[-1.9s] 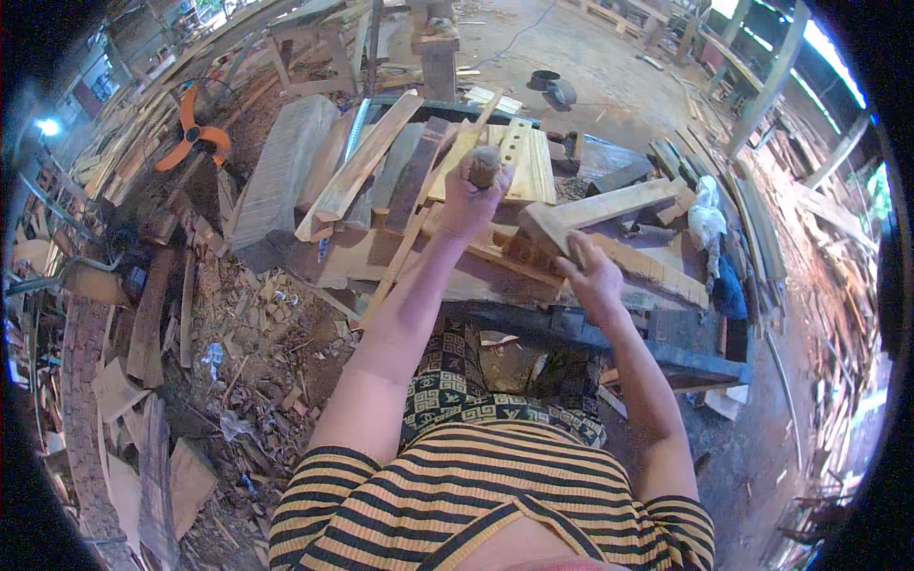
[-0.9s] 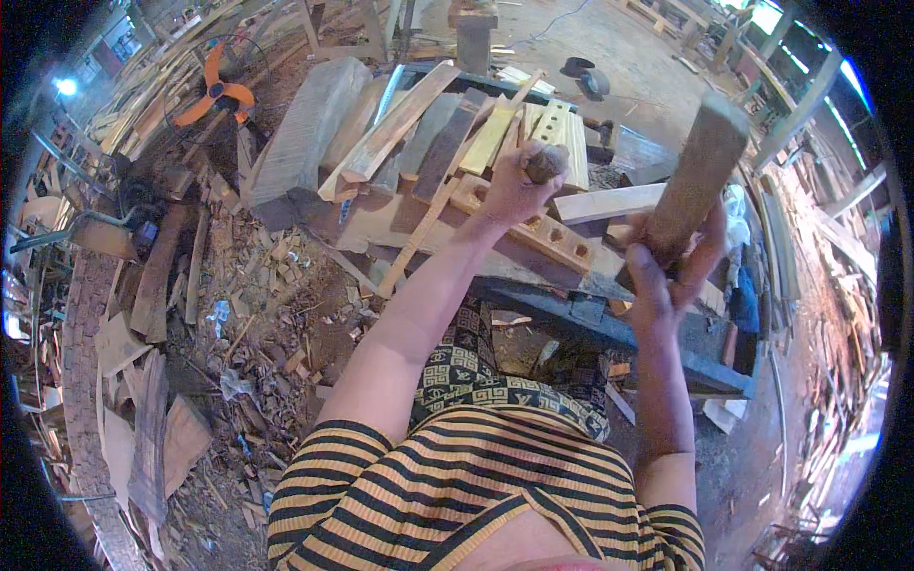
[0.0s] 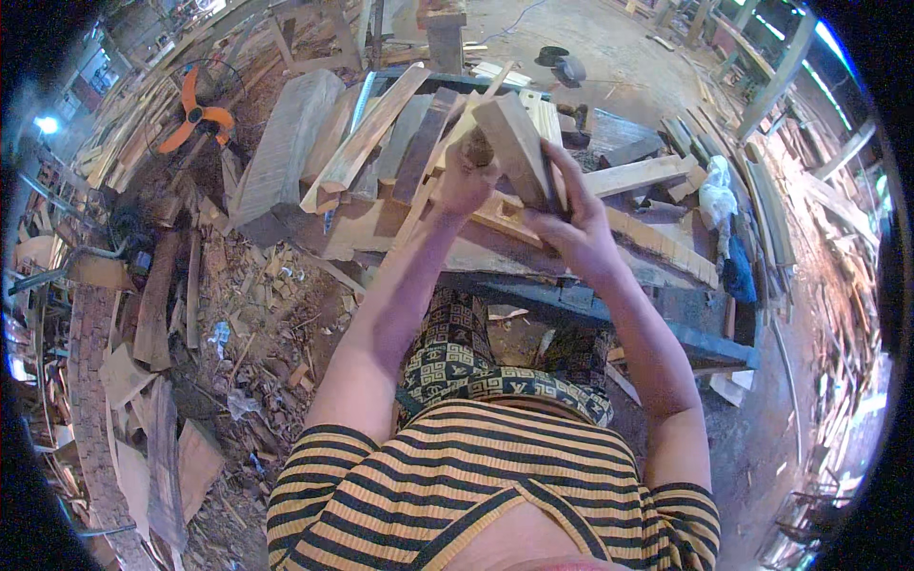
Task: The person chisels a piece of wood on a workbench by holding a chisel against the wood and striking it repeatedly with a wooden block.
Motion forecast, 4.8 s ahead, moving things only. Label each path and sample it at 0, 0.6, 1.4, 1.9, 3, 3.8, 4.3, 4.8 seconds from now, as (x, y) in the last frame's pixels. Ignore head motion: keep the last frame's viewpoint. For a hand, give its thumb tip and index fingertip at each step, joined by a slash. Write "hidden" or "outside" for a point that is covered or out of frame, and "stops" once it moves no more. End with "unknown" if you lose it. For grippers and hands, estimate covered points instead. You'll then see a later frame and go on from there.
wooden-handled chisel: (476, 153) (459, 141) (531, 185) (547, 198) (531, 193) (496, 156) (546, 194) (549, 198)
wooden mallet block: (523, 164) (542, 235) (575, 200) (610, 210) (582, 216) (578, 230) (648, 204) (666, 232)
left hand: (500, 147)/(494, 142) (483, 133)/(479, 138) (551, 197)/(549, 181) (553, 208)/(551, 193) (542, 197)/(542, 186) (523, 159)/(518, 154) (551, 207)/(550, 189) (552, 208)/(552, 190)
right hand: (525, 217)/(547, 145) (548, 272)/(566, 224) (582, 244)/(618, 190) (594, 262)/(613, 219) (572, 263)/(587, 224) (573, 259)/(587, 236) (602, 250)/(616, 220) (605, 253)/(627, 225)

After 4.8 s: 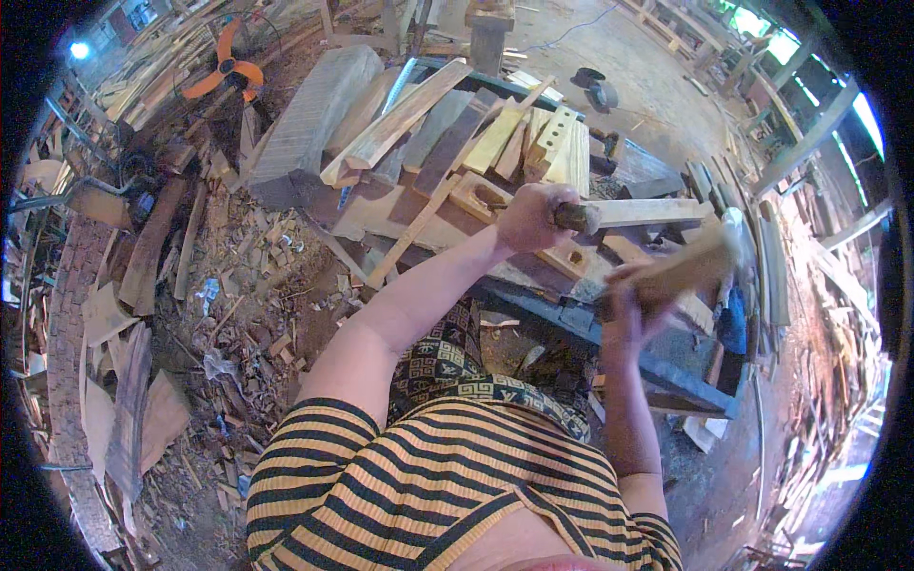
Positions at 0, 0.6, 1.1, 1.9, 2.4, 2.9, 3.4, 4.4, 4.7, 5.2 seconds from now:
wooden-handled chisel: (570, 217) (567, 219) (525, 167) (563, 212) (559, 210) (552, 210) (552, 206) (469, 116) (508, 145) (550, 193)
wooden mallet block: (678, 271) (634, 251) (597, 254) (687, 252) (646, 251) (590, 242) (622, 236) (566, 253) (563, 253) (644, 243)
left hand: (571, 227)/(575, 209) (573, 232)/(579, 212) (554, 178)/(546, 171) (570, 218)/(570, 209) (562, 219)/(569, 209) (559, 223)/(561, 208) (559, 223)/(560, 207) (495, 113)/(489, 118) (535, 151)/(529, 153) (562, 207)/(562, 190)
right hand: (618, 281)/(642, 257) (593, 295)/(613, 267) (583, 285)/(596, 265) (633, 280)/(661, 257) (585, 276)/(621, 251) (577, 281)/(601, 250) (586, 281)/(610, 255) (556, 292)/(589, 246) (557, 295)/(587, 250) (593, 265)/(631, 231)

